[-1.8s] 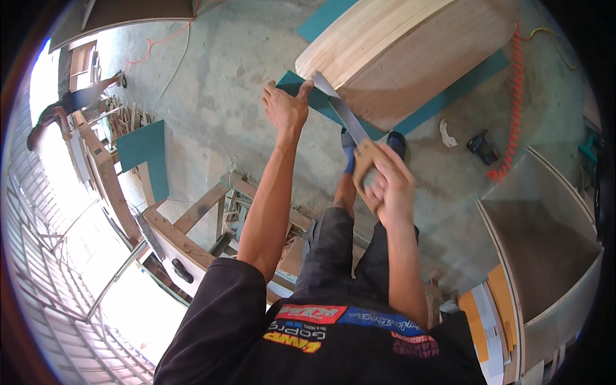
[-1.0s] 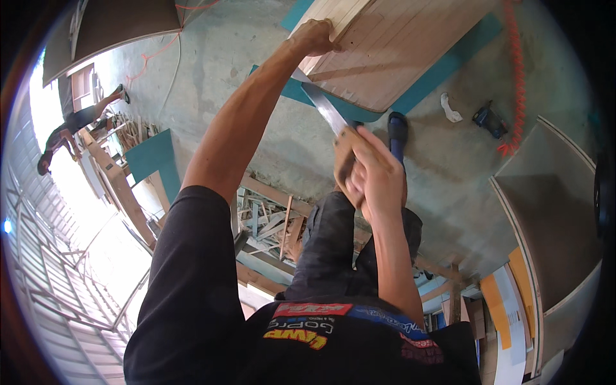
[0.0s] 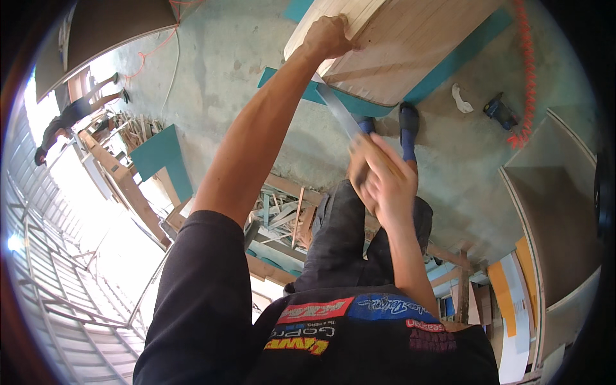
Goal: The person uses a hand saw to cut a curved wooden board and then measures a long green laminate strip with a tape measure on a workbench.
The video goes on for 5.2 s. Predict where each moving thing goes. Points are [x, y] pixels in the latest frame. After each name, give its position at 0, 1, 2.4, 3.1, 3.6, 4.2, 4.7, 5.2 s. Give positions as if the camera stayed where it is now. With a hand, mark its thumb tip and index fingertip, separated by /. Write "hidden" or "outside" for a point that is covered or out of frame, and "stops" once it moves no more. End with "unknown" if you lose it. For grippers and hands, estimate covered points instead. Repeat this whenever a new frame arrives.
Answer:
hand saw with wooden handle: [352, 131] [349, 136] [352, 159] [320, 110] [319, 107] [318, 118] [320, 124] [285, 156]
left hand: [362, 52]/[342, 30] [365, 49]/[346, 28] [364, 48]/[346, 25] [359, 43]/[341, 16] [362, 46]/[344, 20] [360, 47]/[342, 21] [360, 50]/[342, 26] [359, 45]/[342, 19]
right hand: [372, 156]/[368, 142] [360, 158]/[361, 141] [367, 190]/[370, 170] [326, 109]/[328, 100] [323, 112]/[324, 103] [325, 126]/[324, 115] [327, 131]/[326, 120] [286, 148]/[283, 141]

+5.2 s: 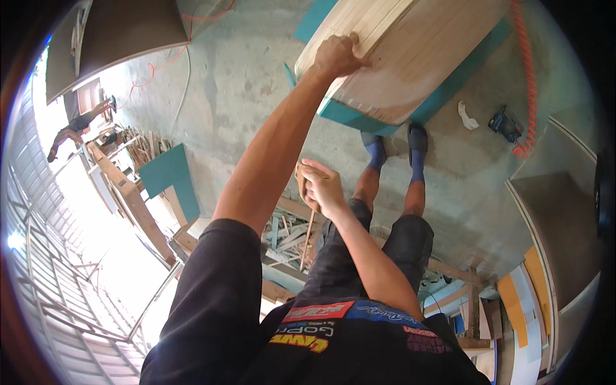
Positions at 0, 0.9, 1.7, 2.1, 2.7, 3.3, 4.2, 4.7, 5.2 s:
hand saw with wooden handle: [301, 177] [407, 177] [381, 127] [378, 125] [375, 124] [351, 105] [351, 101] [348, 104] [346, 111]
left hand: [371, 66]/[353, 39] [320, 134]/[314, 121] [338, 86]/[308, 76] [335, 87]/[304, 78] [390, 32]/[360, 29] [410, 22]/[368, 16] stops
right hand: [302, 169]/[299, 162] [463, 230]/[450, 211] [420, 146]/[410, 132] [418, 143]/[407, 130] [415, 140]/[406, 128] [394, 116]/[387, 113] [406, 119]/[396, 114] [390, 120]/[383, 115] [395, 128]/[387, 122]

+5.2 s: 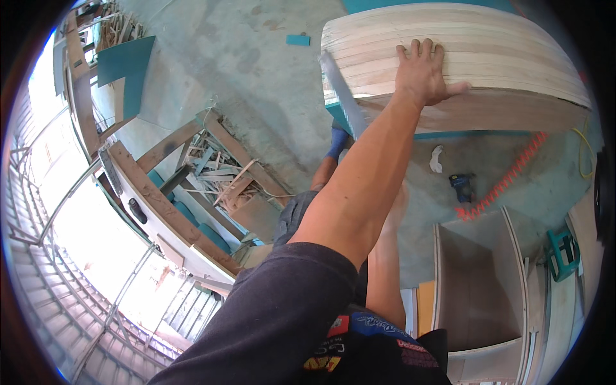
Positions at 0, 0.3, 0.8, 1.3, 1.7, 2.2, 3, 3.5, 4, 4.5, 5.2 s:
hand saw with wooden handle: [355, 117] [369, 113] [361, 113] [360, 117] [356, 114] [364, 117] stops
right hand: [391, 166]/[384, 152] [406, 178]/[399, 162] [389, 157]/[383, 144] [398, 192]/[394, 175] [381, 164]/[381, 151] [396, 166]/[392, 153] [397, 176]/[394, 162] [392, 151]/[388, 140] [393, 160]/[390, 146] [403, 189]/[394, 173] [405, 180]/[399, 164]

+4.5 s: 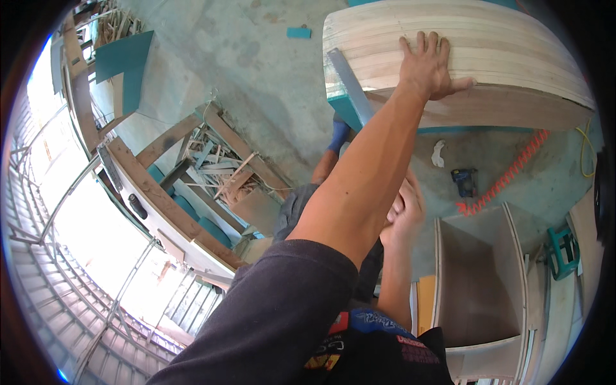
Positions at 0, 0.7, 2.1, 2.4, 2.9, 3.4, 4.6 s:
hand saw with wooden handle: [363, 112] [368, 111] [365, 107] [364, 111] [366, 114] [366, 115] [356, 152]
left hand: [473, 85]/[442, 37] [475, 84]/[445, 37] [479, 89]/[448, 41] [474, 87]/[443, 39] [477, 89]/[445, 41] [476, 87]/[445, 39] [359, 66]/[337, 28]
right hand: [406, 184]/[397, 168] [408, 175]/[402, 158] [394, 138]/[389, 129] [406, 171]/[400, 155] [411, 193]/[403, 177] [407, 198]/[404, 181] [362, 189]/[367, 169]

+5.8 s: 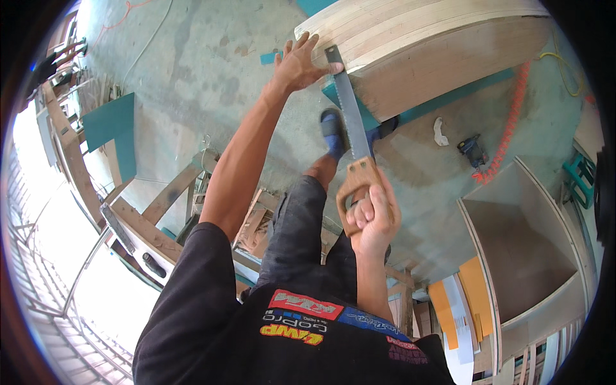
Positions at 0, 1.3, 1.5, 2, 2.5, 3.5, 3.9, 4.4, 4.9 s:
hand saw with wooden handle: [358, 142] [365, 127] [360, 122] [348, 115] [356, 134] [356, 136] [357, 138] [347, 121] [349, 128]
left hand: [341, 66]/[310, 30] [342, 45]/[322, 27] [355, 52]/[333, 24] [342, 47]/[319, 22] [346, 58]/[321, 27] [349, 60]/[318, 31] [350, 61]/[320, 27] [344, 53]/[314, 23] [344, 53]/[316, 19]
right hand: [378, 176]/[370, 158] [385, 175]/[383, 154] [380, 169]/[376, 148] [366, 159]/[366, 139] [372, 175]/[373, 153] [372, 181]/[374, 159] [374, 181]/[376, 159] [364, 163]/[366, 143] [365, 174]/[368, 152]

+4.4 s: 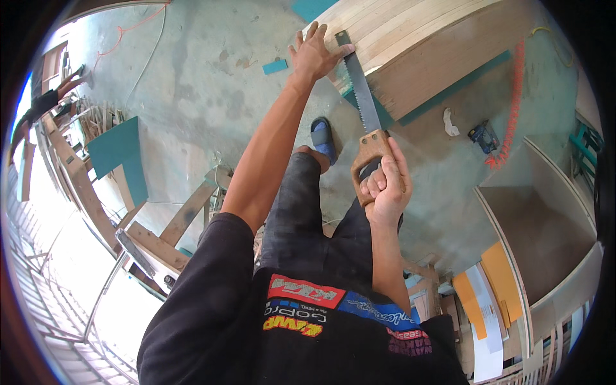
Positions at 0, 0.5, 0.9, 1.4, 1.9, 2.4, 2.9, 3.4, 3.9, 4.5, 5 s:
hand saw with wooden handle: [371, 121] [373, 129] [364, 123] [385, 143] [385, 146] [372, 124] [368, 120] [381, 142] [389, 150] [373, 121] [384, 135]
left hand: [357, 54]/[322, 26] [357, 54]/[323, 23] [346, 52]/[313, 25] [368, 72]/[334, 34] [364, 69]/[331, 34] [357, 58]/[324, 28] unknown
right hand: [393, 162]/[391, 142] [394, 173]/[394, 151] [388, 162]/[385, 142] [410, 187]/[408, 165] [408, 186]/[406, 165] [395, 167]/[392, 147] [396, 165]/[391, 147] [406, 183]/[400, 163] [414, 190]/[409, 170] [402, 162]/[397, 144] [410, 175]/[404, 156]

